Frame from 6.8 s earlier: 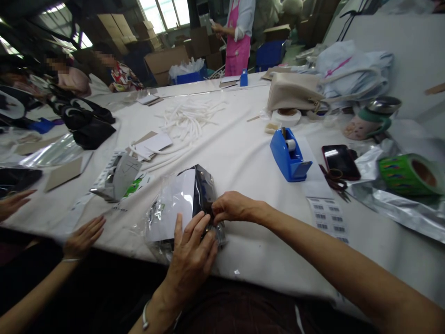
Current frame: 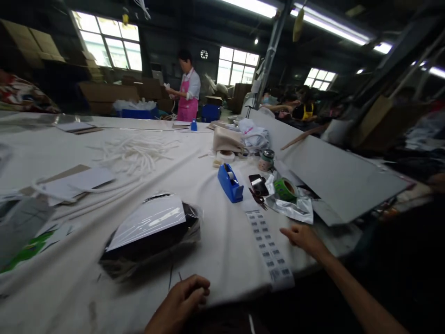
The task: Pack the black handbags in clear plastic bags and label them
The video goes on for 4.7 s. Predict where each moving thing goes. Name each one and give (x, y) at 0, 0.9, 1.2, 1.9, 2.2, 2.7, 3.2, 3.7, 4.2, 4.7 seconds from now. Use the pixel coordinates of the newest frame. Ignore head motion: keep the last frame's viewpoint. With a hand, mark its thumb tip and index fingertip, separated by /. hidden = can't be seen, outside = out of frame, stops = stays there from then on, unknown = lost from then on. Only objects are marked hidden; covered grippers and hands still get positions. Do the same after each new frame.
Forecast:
strip of barcode labels: (268, 246) (266, 242) (265, 239) (261, 233) (259, 231) (260, 232) (259, 234) (260, 235) (262, 236) (257, 239)
small barcode sticker: hidden hidden hidden hidden hidden hidden hidden hidden (272, 259) (261, 258)
left hand: (209, 290)/(212, 291) (287, 273)/(284, 265) (281, 274)/(283, 263) (276, 262)/(278, 260) (275, 260)/(275, 258) (274, 262)/(273, 253) (272, 264)/(272, 253) (264, 249)/(266, 249) (261, 252)/(260, 252) (241, 254)/(242, 244)
right hand: (280, 231)/(290, 243) (287, 269)/(292, 271) (289, 264)/(289, 254) (275, 259)/(273, 251) (271, 255)/(270, 251) (272, 258)/(273, 258) (272, 261)/(272, 258) (272, 264)/(274, 267) (274, 263)/(273, 265) (263, 262)/(263, 259)

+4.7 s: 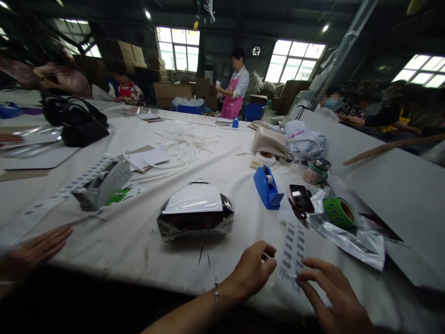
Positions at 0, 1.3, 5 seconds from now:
small barcode sticker: (298, 276) (216, 202) hidden
left hand: (273, 262)/(275, 252) (206, 219)/(208, 204) unknown
right hand: (301, 281)/(301, 278) (212, 199)/(218, 197) unknown

